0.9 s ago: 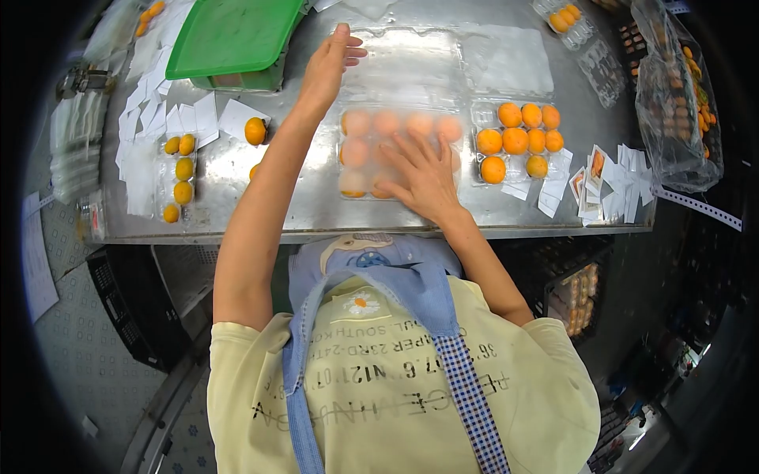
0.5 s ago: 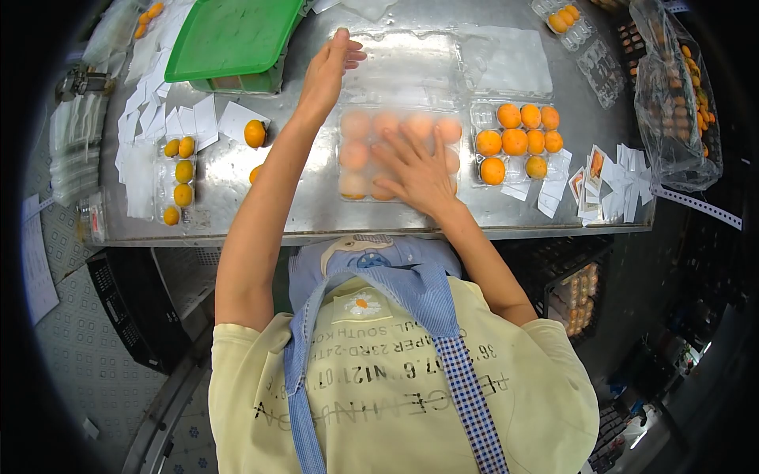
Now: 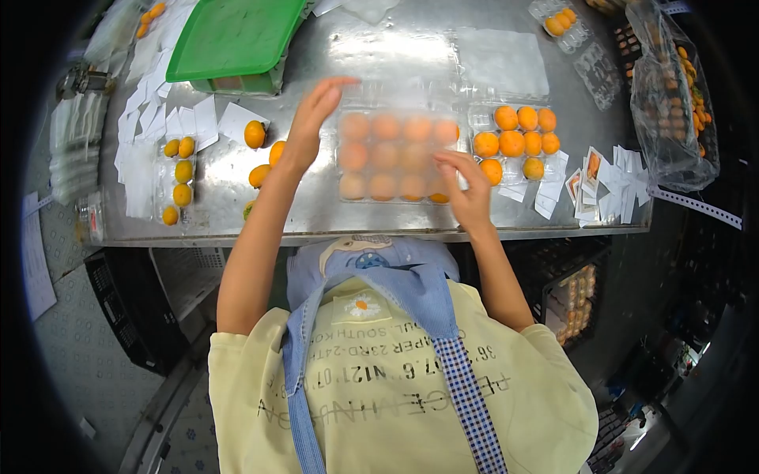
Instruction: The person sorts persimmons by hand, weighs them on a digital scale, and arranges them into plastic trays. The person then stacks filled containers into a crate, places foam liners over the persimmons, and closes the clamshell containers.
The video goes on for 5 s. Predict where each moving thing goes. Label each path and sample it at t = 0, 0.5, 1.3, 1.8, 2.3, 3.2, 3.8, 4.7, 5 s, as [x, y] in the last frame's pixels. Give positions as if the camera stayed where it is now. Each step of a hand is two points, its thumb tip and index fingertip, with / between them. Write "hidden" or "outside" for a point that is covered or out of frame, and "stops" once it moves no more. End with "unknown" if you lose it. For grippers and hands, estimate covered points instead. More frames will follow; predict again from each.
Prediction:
clear clamshell container of foam-covered persimmons: [398, 153] [398, 156] [397, 156] [402, 152] [396, 139] [393, 135] [380, 170] stops
left hand: [338, 90]/[356, 86] [354, 209]/[354, 181] [365, 197]/[367, 197] [366, 193]/[370, 194] [364, 184]/[367, 184] [335, 151]/[333, 156] [321, 190]/[319, 191] [317, 184]/[318, 184] [319, 184]/[321, 185]
right hand: [441, 169]/[441, 154] [451, 198]/[448, 201] [445, 207]/[453, 228] [429, 206]/[419, 206] [427, 189]/[423, 188] [455, 150]/[454, 151] [436, 184]/[441, 190] [534, 166]/[530, 162] [588, 185]/[602, 197]

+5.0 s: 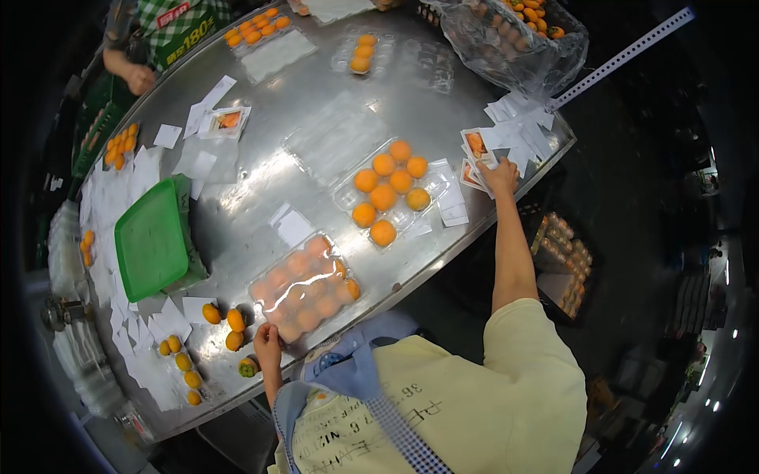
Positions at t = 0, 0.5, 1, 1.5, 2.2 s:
fruit label with orange picture: [477, 143] [489, 150] [332, 291] [299, 310] [308, 316]
left hand: [273, 325]/[276, 324] [269, 332]/[265, 327] [318, 305]/[297, 282] [305, 302]/[301, 296] [289, 302]/[302, 303]
right hand: [481, 165]/[502, 161] [514, 157]/[518, 156] [348, 265]/[345, 260] [297, 303]/[288, 293] [303, 314]/[297, 309]

